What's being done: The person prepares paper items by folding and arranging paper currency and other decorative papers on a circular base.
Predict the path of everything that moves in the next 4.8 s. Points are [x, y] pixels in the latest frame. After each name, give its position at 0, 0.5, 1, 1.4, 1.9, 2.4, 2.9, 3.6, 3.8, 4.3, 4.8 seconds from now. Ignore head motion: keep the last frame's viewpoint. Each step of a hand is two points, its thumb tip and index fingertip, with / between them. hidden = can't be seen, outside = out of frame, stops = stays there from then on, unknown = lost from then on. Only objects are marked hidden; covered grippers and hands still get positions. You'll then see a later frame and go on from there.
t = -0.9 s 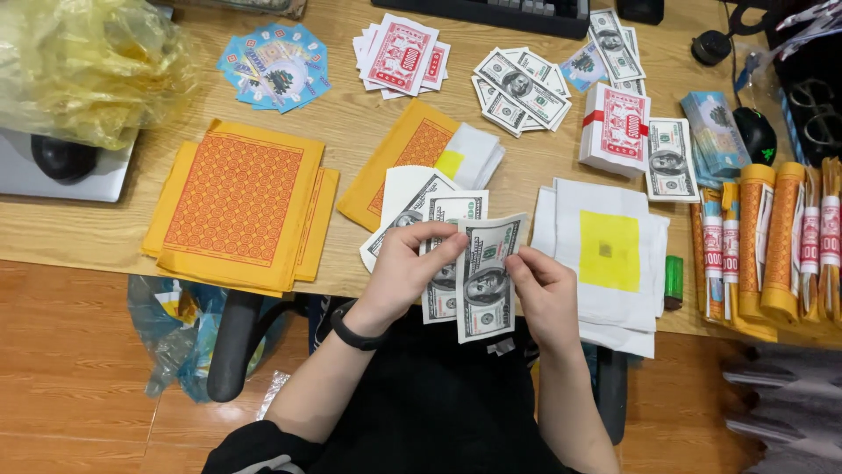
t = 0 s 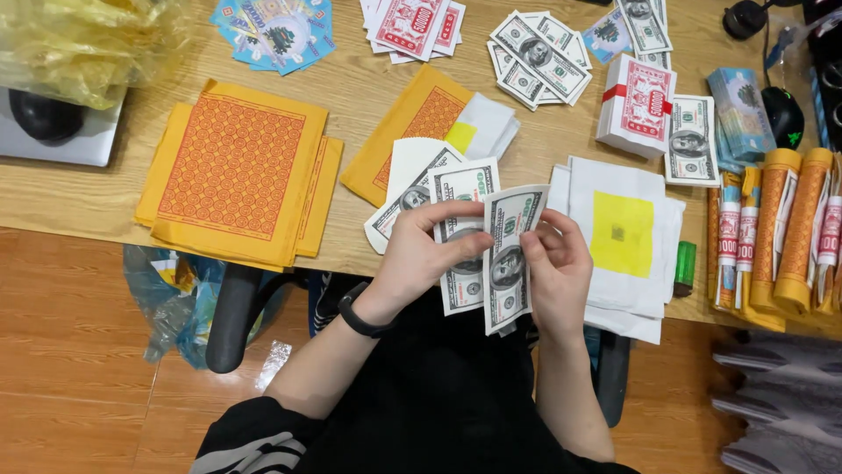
small stack of hundred-dollar paper bills: [493, 250] [496, 259] [495, 254] [490, 257] [485, 238] [490, 250] [489, 257] [489, 257] [490, 257] [489, 250] [505, 228]
left hand: [495, 243]/[485, 206] [489, 236]/[494, 212] [486, 231]/[491, 215] [484, 228]/[486, 220] [464, 208]/[458, 197] [478, 223]/[485, 210] [480, 225]/[485, 211] [477, 220]/[483, 212] [476, 219]/[486, 214] [465, 219]/[470, 208] [481, 229]/[434, 152]
right hand: [527, 235]/[539, 211] [522, 239]/[528, 214] [527, 238]/[534, 215] [522, 238]/[523, 216] [528, 233]/[530, 222] [523, 234]/[524, 224] [521, 235]/[520, 223] [522, 234]/[519, 224] [522, 234]/[519, 224] [521, 236]/[522, 227] [537, 233]/[540, 224]

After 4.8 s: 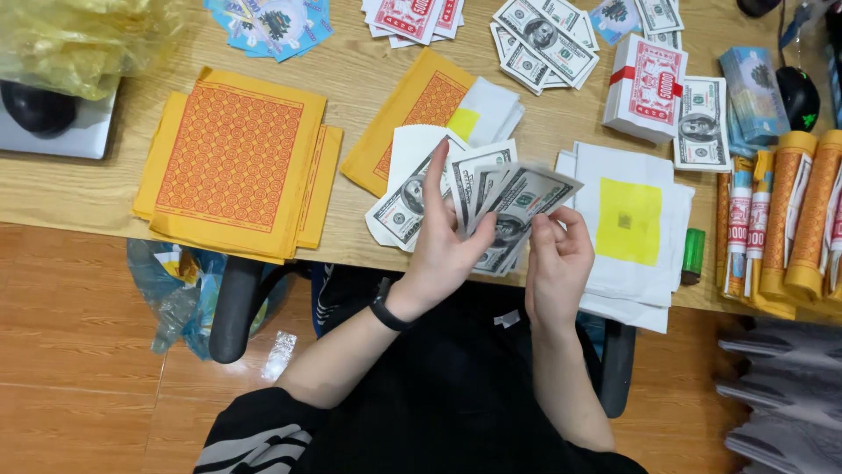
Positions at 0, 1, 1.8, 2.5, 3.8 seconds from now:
small stack of hundred-dollar paper bills: [510, 215] [522, 242] [441, 198] [487, 232] [570, 27]
left hand: [486, 216]/[437, 136] [526, 245]/[557, 216] [467, 216]/[439, 150] [510, 252]/[520, 212] [431, 208]/[437, 183]
right hand: [544, 219]/[547, 210] [542, 220]/[541, 181] [505, 228]/[496, 200] [547, 241]/[572, 192] [580, 68]/[589, 70]

